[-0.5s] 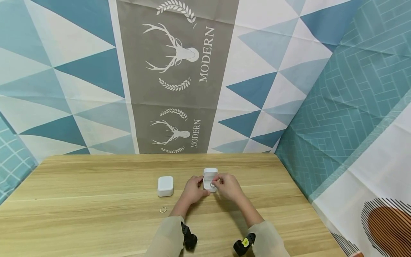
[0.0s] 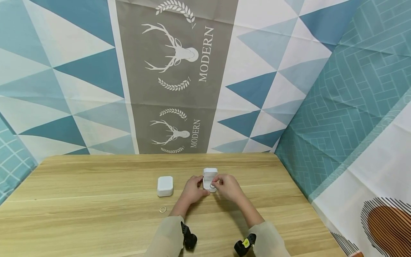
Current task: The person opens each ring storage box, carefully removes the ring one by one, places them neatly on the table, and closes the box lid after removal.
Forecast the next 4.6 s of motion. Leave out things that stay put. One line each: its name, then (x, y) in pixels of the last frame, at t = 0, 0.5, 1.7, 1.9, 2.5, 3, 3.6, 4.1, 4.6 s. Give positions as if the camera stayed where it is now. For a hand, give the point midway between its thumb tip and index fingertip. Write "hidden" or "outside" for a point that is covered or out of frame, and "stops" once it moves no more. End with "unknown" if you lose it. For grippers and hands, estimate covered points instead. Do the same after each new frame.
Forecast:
metal ring: (212, 186) (212, 187) (211, 190) (211, 191) (210, 194) (210, 195) (210, 196) stops
right hand: (209, 185) (209, 186) (206, 189) (206, 191) (205, 194) (205, 195) (204, 196) stops

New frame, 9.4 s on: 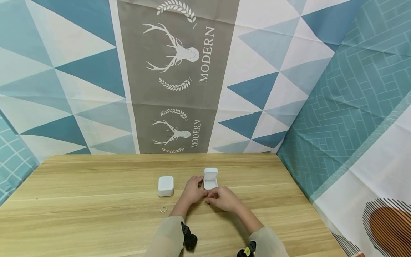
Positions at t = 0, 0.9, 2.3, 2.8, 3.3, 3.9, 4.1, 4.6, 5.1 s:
right hand: (203, 203) (208, 196) (215, 179) (215, 171) (212, 169) (209, 169) (208, 170) stops

